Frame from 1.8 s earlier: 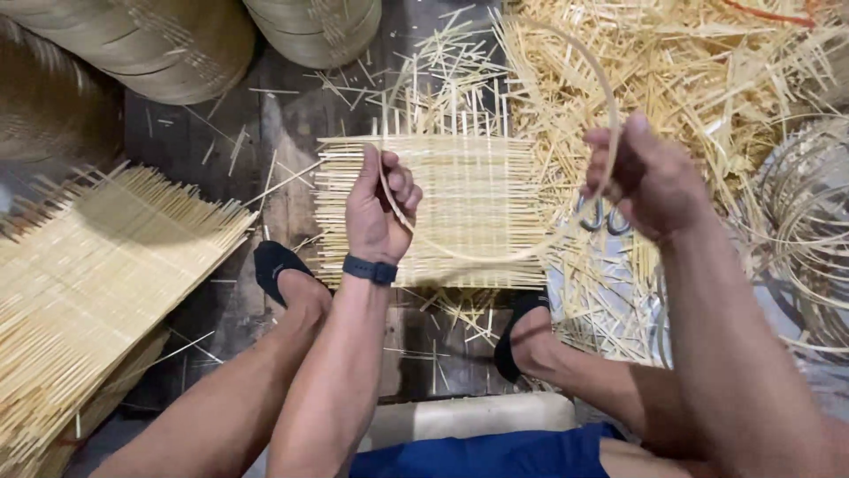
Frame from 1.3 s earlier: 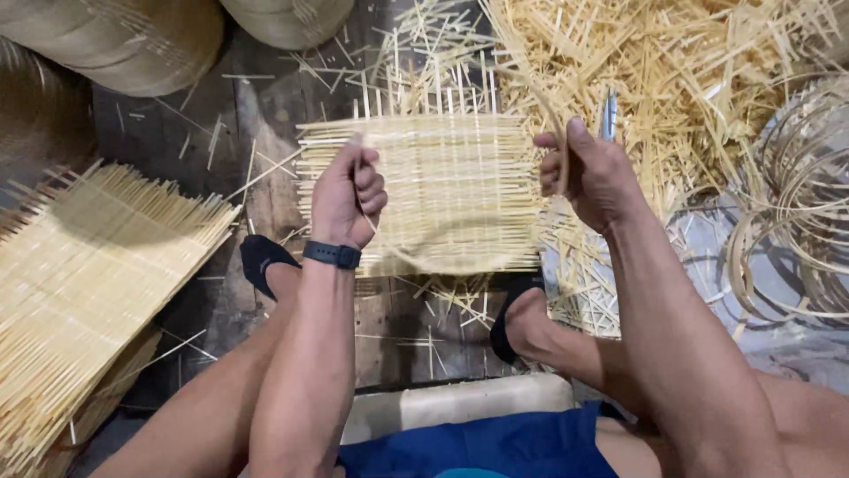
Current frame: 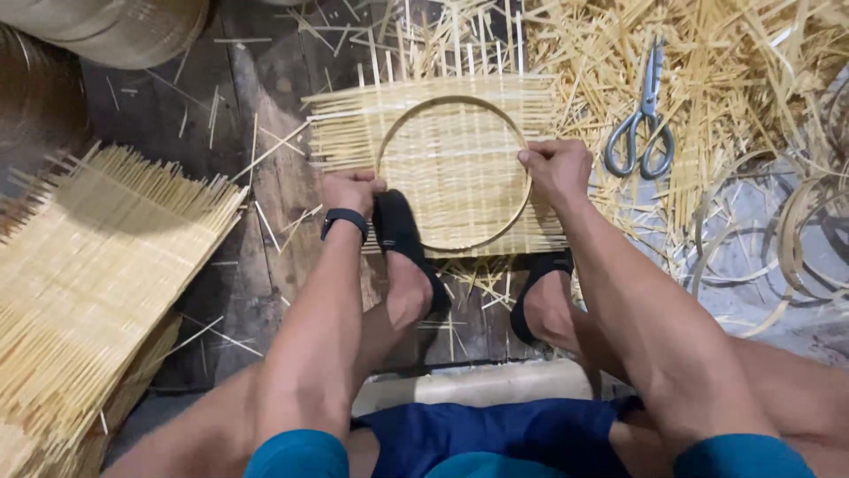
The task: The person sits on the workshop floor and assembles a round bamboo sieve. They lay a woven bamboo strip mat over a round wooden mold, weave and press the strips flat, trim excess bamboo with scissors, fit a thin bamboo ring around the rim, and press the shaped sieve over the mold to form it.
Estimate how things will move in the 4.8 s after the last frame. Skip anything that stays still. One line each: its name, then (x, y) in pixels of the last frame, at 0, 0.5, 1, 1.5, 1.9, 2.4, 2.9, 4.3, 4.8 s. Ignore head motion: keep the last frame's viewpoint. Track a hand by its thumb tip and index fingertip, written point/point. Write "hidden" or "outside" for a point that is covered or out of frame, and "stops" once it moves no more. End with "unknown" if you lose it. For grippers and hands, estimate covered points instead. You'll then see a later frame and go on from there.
thin bamboo ring: (452, 173) (452, 177) (462, 159) (472, 159) (464, 159) (460, 166) (454, 162) (459, 103) (456, 131)
woven bamboo mat: (444, 166) (444, 166) (452, 140) (464, 139) (461, 136) (461, 152) (456, 146) (456, 82) (452, 115)
round wooden mold: hidden hidden hidden hidden hidden hidden hidden (458, 99) (457, 129)
grey metal scissors: (645, 117) (645, 117) (645, 117) (645, 117) (645, 117) (645, 117) (645, 117) (615, 131) (601, 207)
left hand: (381, 184)/(371, 178) (379, 187)/(372, 184) (452, 95)/(449, 69) (451, 87)/(452, 79) (448, 87)/(450, 83) (450, 92)/(435, 118) (426, 92)/(421, 94) (521, 178)/(536, 168) (498, 137)/(438, 93)
right hand: (524, 154)/(531, 144) (525, 155)/(532, 151) (433, 246)/(431, 175) (434, 240)/(435, 179) (450, 185)/(447, 159) (474, 91)/(474, 94) (487, 92)/(485, 99) (606, 165)/(618, 158) (584, 225)/(598, 233)

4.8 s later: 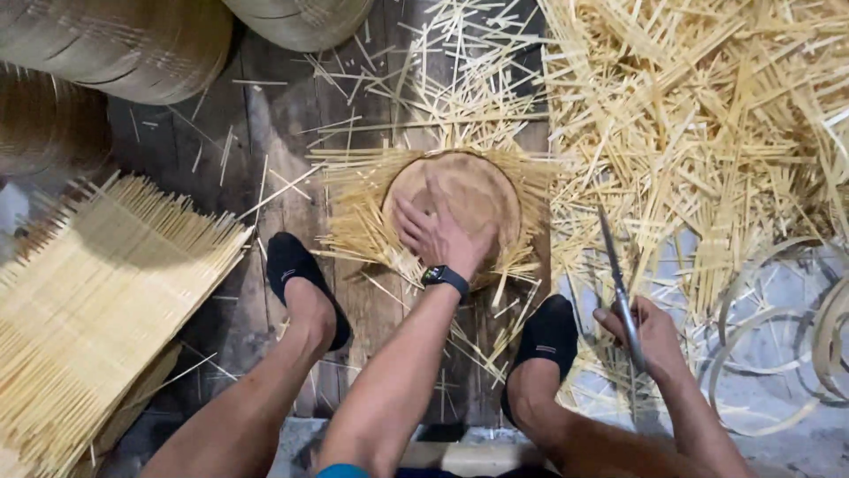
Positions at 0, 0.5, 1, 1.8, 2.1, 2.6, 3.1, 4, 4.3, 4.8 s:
thin bamboo ring: (451, 216) (474, 250) (474, 254) (479, 259) (468, 248) (460, 245) (467, 258) stops
woven bamboo mat: (440, 212) (470, 237) (475, 245) (481, 260) (470, 248) (462, 246) (468, 255) stops
round wooden mold: (452, 215) (475, 251) (477, 256) (479, 265) (468, 253) (461, 251) (467, 260) stops
grey metal scissors: (621, 295) (580, 246) (555, 218) (578, 199) (575, 204) (582, 198) (551, 196) (551, 203) (563, 207) (545, 202)
left hand: (498, 224)/(433, 178) (478, 299)/(506, 227) (479, 267)/(469, 202) (474, 283)/(508, 230) (491, 289)/(499, 232) (495, 271)/(454, 201) (482, 295)/(490, 213) (475, 292)/(486, 215) (469, 273)/(479, 211) (513, 278)/(483, 227)
right hand: (598, 314)/(616, 322) (582, 273)/(610, 247) (560, 235)/(596, 222) (576, 238)/(594, 201) (597, 220)/(607, 215) (606, 224)/(604, 217) (596, 209)/(596, 204) (588, 220)/(592, 199) (588, 215)/(596, 205) (584, 215)/(587, 191)

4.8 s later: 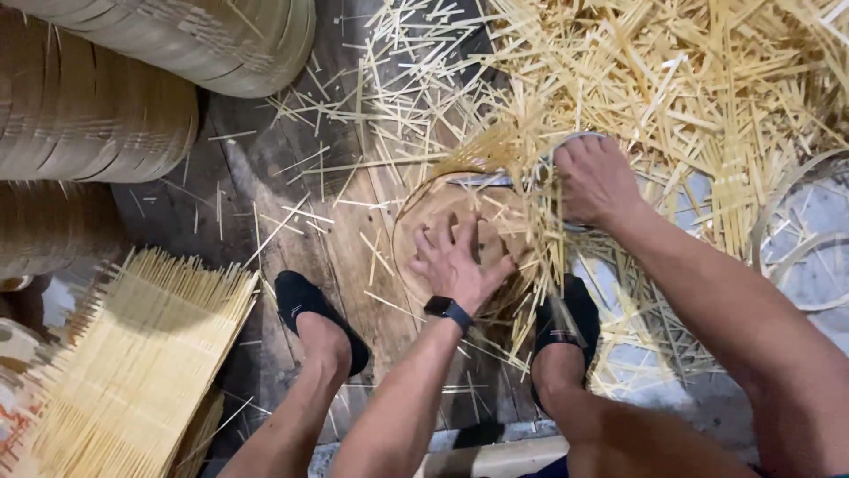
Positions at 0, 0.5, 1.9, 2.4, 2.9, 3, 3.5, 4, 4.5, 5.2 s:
thin bamboo ring: (464, 248) (464, 253) (451, 235) (476, 258) (476, 258) (476, 258) (475, 260) (478, 264) (491, 266) (489, 266)
round wooden mold: (464, 250) (463, 253) (451, 235) (476, 258) (476, 258) (476, 258) (475, 260) (478, 264) (491, 269) (489, 267)
grey metal scissors: (528, 179) (517, 186) (720, 223) (746, 73) (638, 147) (638, 147) (629, 211) (575, 215) (623, 190) (623, 190)
left hand: (511, 262)/(471, 218) (493, 295)/(491, 235) (484, 256)/(430, 214) (439, 218)/(405, 199) (442, 175)/(437, 178) (377, 172)/(394, 185) (498, 286)/(468, 216) (489, 256)/(468, 224) (483, 186)/(473, 188) (419, 258)/(415, 256)
right hand: (574, 184)/(572, 158) (571, 202)/(576, 176) (724, 258)/(725, 256) (725, 118)/(754, 109) (550, 235)/(563, 209) (583, 206)/(606, 184) (631, 259)/(645, 241) (578, 229)/(606, 215) (544, 234)/(550, 230) (558, 266)/(562, 268)

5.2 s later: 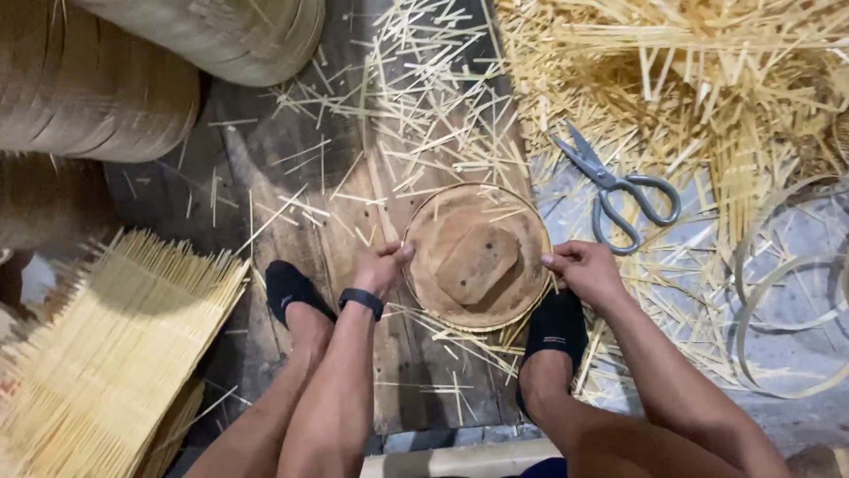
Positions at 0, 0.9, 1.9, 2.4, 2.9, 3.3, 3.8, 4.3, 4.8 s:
thin bamboo ring: (478, 258) (471, 218) (503, 193) (505, 201) (426, 219) (389, 186) (459, 217) (469, 152) hidden
woven bamboo mat: hidden hidden (500, 191) (501, 201) (425, 220) (388, 187) (459, 218) (467, 153) outside
round wooden mold: (478, 258) (471, 218) (515, 207) (517, 218) (571, 263) (501, 233) (460, 210) stops
left hand: (409, 249)/(405, 247) (451, 280)/(450, 272) (487, 249)/(460, 199) (497, 264)/(467, 208) (361, 231)/(372, 219) (349, 260)/(350, 250) (447, 287)/(427, 272) (395, 221)/(408, 213) outside
right hand: (544, 257)/(548, 259) (524, 256)/(522, 257) (513, 226)/(512, 204) (520, 234)/(516, 210) (603, 242)/(567, 228) (577, 241)/(526, 228) (546, 276)/(547, 257) (553, 270)/(547, 259) (555, 269)/(549, 259)

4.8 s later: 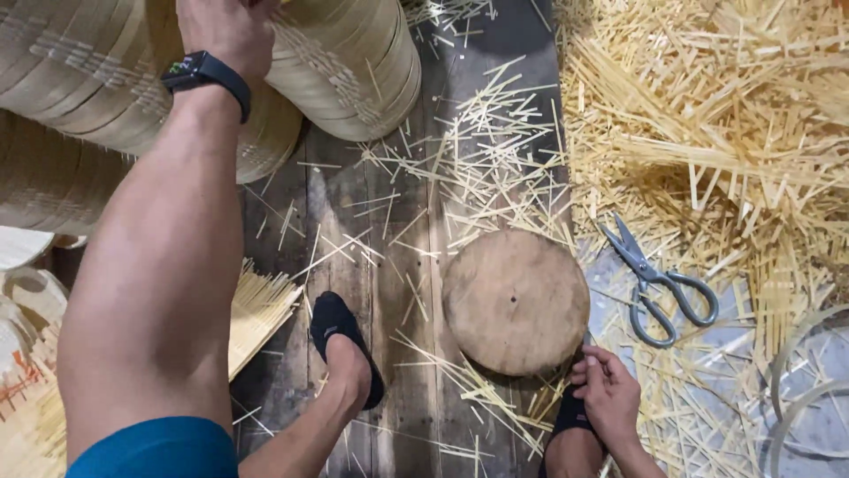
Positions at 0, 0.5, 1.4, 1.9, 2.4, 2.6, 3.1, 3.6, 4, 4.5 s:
woven bamboo mat: (166, 33) outside hidden hidden outside outside outside hidden hidden hidden
stack of round bamboo sieves: (345, 64) (345, 64) (326, 54) (339, 80) (353, 58) stops
woven bamboo mat: (252, 319) (252, 319) (252, 319) (252, 319) (252, 319) (252, 319) (103, 368) (135, 357) (81, 371) (519, 280)
left hand: outside outside (247, 70)/(274, 77) (267, 84)/(288, 82) (289, 136)/(282, 141) (253, 280)/(232, 246) (218, 356)/(202, 351) (253, 350)/(222, 338) (220, 321)/(220, 310) (507, 365)/(487, 328)
right hand: (589, 359)/(582, 348) (590, 360)/(584, 350) (408, 1)/(407, 16) (390, 32)/(372, 40) (410, 63)/(414, 79) (511, 173)/(527, 176) (721, 372)/(702, 378) (670, 375)/(652, 383) (649, 353)/(627, 356) (622, 319)/(617, 318)

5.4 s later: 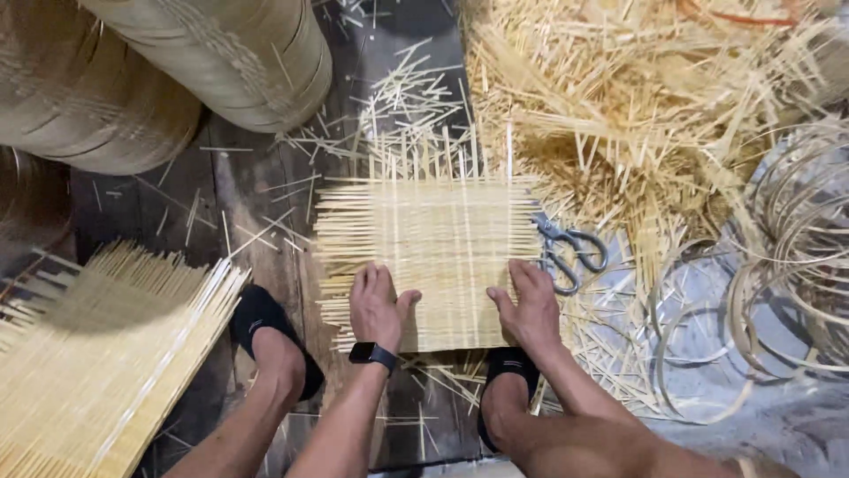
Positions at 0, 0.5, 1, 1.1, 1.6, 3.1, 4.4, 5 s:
woven bamboo mat: (435, 259) (433, 241) (427, 244) stops
thin bamboo ring: (703, 365) (703, 365) (732, 350) (732, 361) (812, 328) (442, 341) (423, 304) (424, 306)
left hand: (415, 292)/(382, 268) (433, 322)/(444, 271) (430, 320)/(448, 273) (431, 325)/(449, 274) (472, 290)/(456, 241) (357, 238)/(376, 260) (371, 275)/(363, 263) (367, 278)/(361, 270)
right hand: (491, 290)/(512, 263) (491, 284)/(508, 259) (659, 342)/(670, 335) (657, 348)/(673, 347) (785, 322)/(767, 330) (590, 194)/(559, 212) (507, 255)/(514, 247) (507, 259)/(511, 250)

